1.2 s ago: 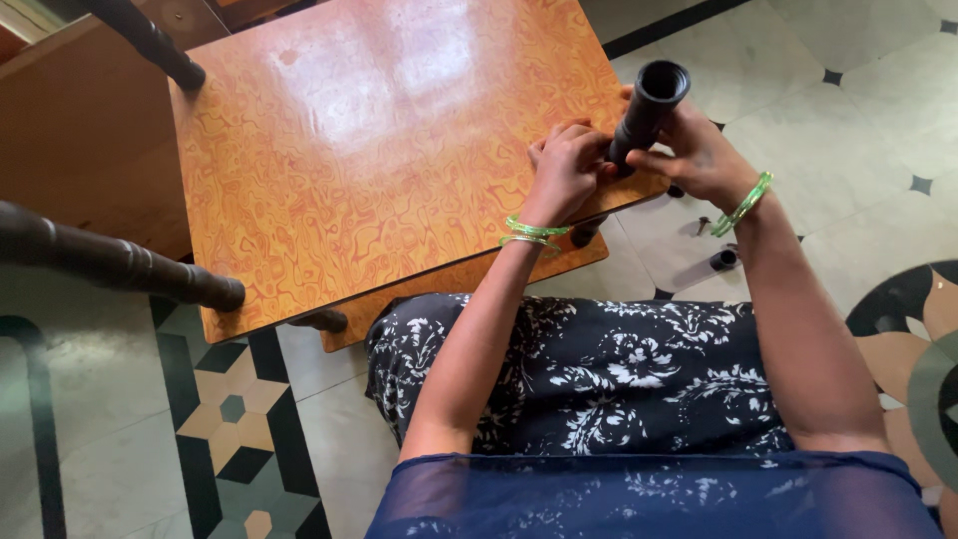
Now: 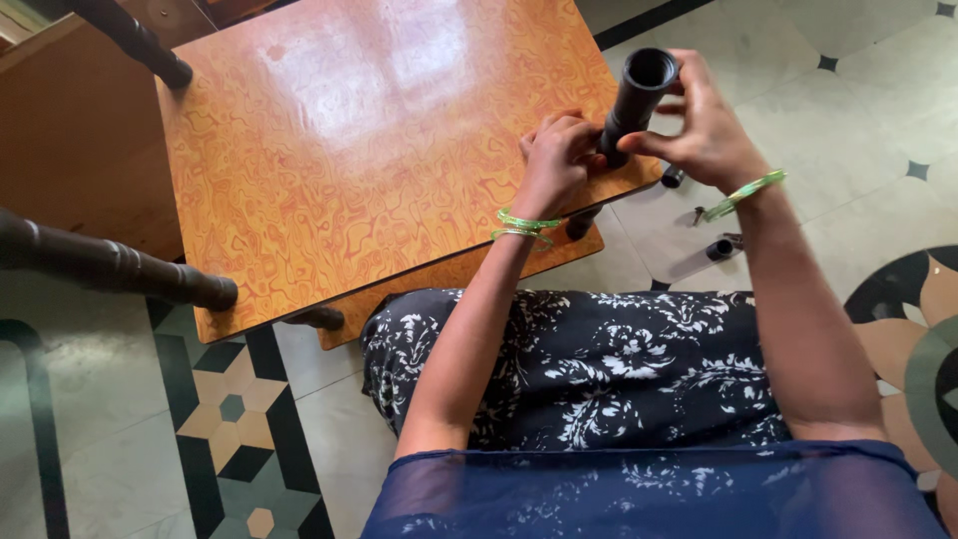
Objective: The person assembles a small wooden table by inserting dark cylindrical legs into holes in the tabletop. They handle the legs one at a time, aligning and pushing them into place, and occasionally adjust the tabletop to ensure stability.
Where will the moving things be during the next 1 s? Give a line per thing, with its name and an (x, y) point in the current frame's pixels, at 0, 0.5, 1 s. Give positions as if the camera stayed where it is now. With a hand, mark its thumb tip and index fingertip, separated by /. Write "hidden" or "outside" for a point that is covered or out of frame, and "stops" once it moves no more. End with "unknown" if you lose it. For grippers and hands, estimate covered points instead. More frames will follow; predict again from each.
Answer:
right hand: (618, 150)/(646, 69) (616, 143)/(644, 67) (622, 126)/(642, 78)

